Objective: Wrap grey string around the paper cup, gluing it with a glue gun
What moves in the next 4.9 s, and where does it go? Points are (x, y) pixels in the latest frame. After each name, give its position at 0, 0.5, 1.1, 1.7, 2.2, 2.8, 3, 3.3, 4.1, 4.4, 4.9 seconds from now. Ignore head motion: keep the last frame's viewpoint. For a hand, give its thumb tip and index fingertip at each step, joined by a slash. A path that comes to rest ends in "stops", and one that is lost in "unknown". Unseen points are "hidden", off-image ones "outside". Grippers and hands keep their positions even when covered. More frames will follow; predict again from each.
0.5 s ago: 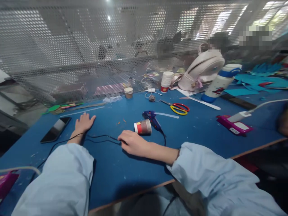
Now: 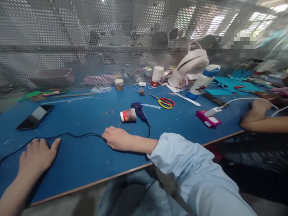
paper cup wrapped with grey string: (128, 115) (128, 115) (133, 114) (122, 105) (122, 107) (122, 107) (126, 110) (128, 113) (122, 109) (120, 107) (120, 106)
blue hot glue gun: (139, 110) (139, 110) (140, 109) (143, 105) (143, 110) (144, 111) (143, 109) (140, 112) (147, 105) (145, 106) (144, 108)
black power cord: (88, 134) (92, 138) (112, 134) stops
left hand: (59, 139)/(48, 144) (96, 143)/(101, 137) (130, 122)/(136, 110) (122, 107)/(118, 101) (121, 112)/(121, 110) (123, 113)/(123, 111) (127, 115)/(127, 116) (131, 117)/(131, 120) unknown
right hand: (108, 140)/(106, 139) (117, 142)/(117, 142) (144, 116)/(143, 112) (143, 112)/(140, 112) (141, 117)/(141, 116) (139, 117)/(141, 116) (136, 116)/(139, 113) (134, 119)/(137, 114) (140, 111)/(141, 114) (139, 113)/(140, 115) (137, 115)/(138, 116)

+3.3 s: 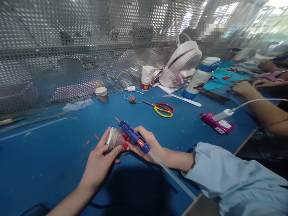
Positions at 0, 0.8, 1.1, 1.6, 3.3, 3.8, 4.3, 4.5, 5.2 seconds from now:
paper cup wrapped with grey string: (117, 140) (108, 132) (106, 130) (105, 129) (105, 129) (105, 129) (105, 129) (105, 129) (108, 130)
blue hot glue gun: (135, 137) (144, 129) (142, 131) (141, 136) (149, 115) (147, 118) (144, 121) (143, 122) (140, 134)
right hand: (127, 147)/(131, 137) (135, 137)/(136, 139) (133, 139)/(135, 141) (131, 145)/(132, 143) (140, 120)/(141, 125) (139, 123)/(140, 127) (136, 127)/(136, 131) (135, 128)/(136, 134) (134, 140)/(140, 140)

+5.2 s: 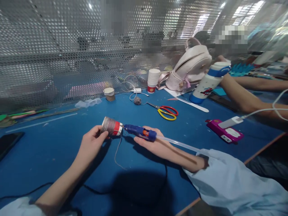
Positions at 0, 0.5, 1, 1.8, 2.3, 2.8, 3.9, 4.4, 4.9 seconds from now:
paper cup wrapped with grey string: (112, 127) (116, 132) (114, 125) (112, 126) (112, 126) (112, 126) (112, 126) (113, 126) (114, 128)
blue hot glue gun: (140, 133) (144, 128) (142, 127) (143, 126) (143, 124) (142, 125) (142, 126) (141, 134) (138, 141)
left hand: (110, 130)/(110, 130) (111, 128)/(112, 135) (111, 133)/(114, 123) unknown
right hand: (134, 138)/(140, 139) (137, 134)/(139, 134) (136, 133)/(137, 132) (137, 132)/(137, 131) (137, 130)/(137, 130) (136, 131)/(140, 137) (135, 131)/(136, 137) (136, 140)/(140, 141) (135, 145)/(137, 146)

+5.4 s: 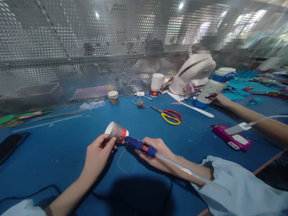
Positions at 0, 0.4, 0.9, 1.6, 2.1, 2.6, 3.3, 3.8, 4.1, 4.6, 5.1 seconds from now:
paper cup wrapped with grey string: (117, 133) (117, 133) (117, 133) (117, 134) (117, 134) (117, 135) (117, 135) (111, 138) (107, 142) (103, 146) (98, 144)
blue hot glue gun: (141, 146) (142, 145) (143, 143) (145, 142) (144, 145) (145, 141) (146, 139) (147, 127) (136, 125) (137, 129) (137, 129)
left hand: (116, 137)/(115, 138) (116, 138)/(113, 139) (113, 139)/(112, 140) (113, 139)/(111, 141) (112, 140)/(110, 140) (110, 141)/(110, 143) (109, 141)/(110, 142) (106, 142)/(105, 144) (102, 147)/(101, 147) (98, 152)/(96, 152) (92, 150)/(91, 149)
right hand: (138, 152)/(141, 151) (139, 150)/(142, 151) (139, 148)/(145, 151) (139, 147)/(145, 151) (138, 151)/(144, 154) (139, 147)/(146, 151) (140, 146)/(146, 149) (139, 133)/(141, 139) (134, 129)/(135, 130) (132, 147)/(133, 148) (137, 146)/(145, 154)

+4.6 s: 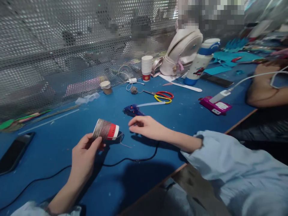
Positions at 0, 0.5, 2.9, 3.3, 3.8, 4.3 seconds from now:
paper cup wrapped with grey string: (106, 130) (100, 130) hidden (106, 130) (109, 134) (110, 135)
left hand: (102, 136)/(101, 136) (96, 135)/(95, 135) (100, 130)/(100, 127) (104, 133)/(105, 135) (109, 137)/(109, 140) (110, 140)/(111, 143)
right hand: (130, 127)/(131, 128) (135, 125)/(142, 130) outside (115, 137)/(117, 134) (118, 139)/(119, 141) (118, 140)/(119, 141)

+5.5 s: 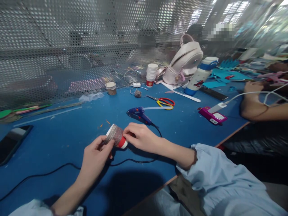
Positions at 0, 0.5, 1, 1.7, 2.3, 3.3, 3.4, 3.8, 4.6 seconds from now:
paper cup wrapped with grey string: (117, 136) (117, 136) (117, 136) (120, 136) (121, 137) (116, 133) (116, 133) (116, 134) (111, 130)
blue hot glue gun: (137, 114) (137, 114) (137, 114) (137, 114) (137, 114) (137, 114) (137, 114) (138, 114) (138, 134)
left hand: (115, 139)/(113, 142) (114, 141)/(112, 144) (114, 143)/(113, 146) (119, 142)/(118, 144) (121, 142)/(120, 143) (116, 141)/(114, 136) (116, 141)/(114, 135) (115, 139)/(114, 137) (111, 136)/(111, 135)
right hand: (126, 134)/(125, 138) (126, 134)/(125, 138) (126, 135)/(126, 138) (126, 134)/(126, 137) (127, 132)/(126, 135) (130, 154)/(127, 153) (136, 148)/(133, 146) (143, 120)/(146, 117) (135, 142)/(139, 139)

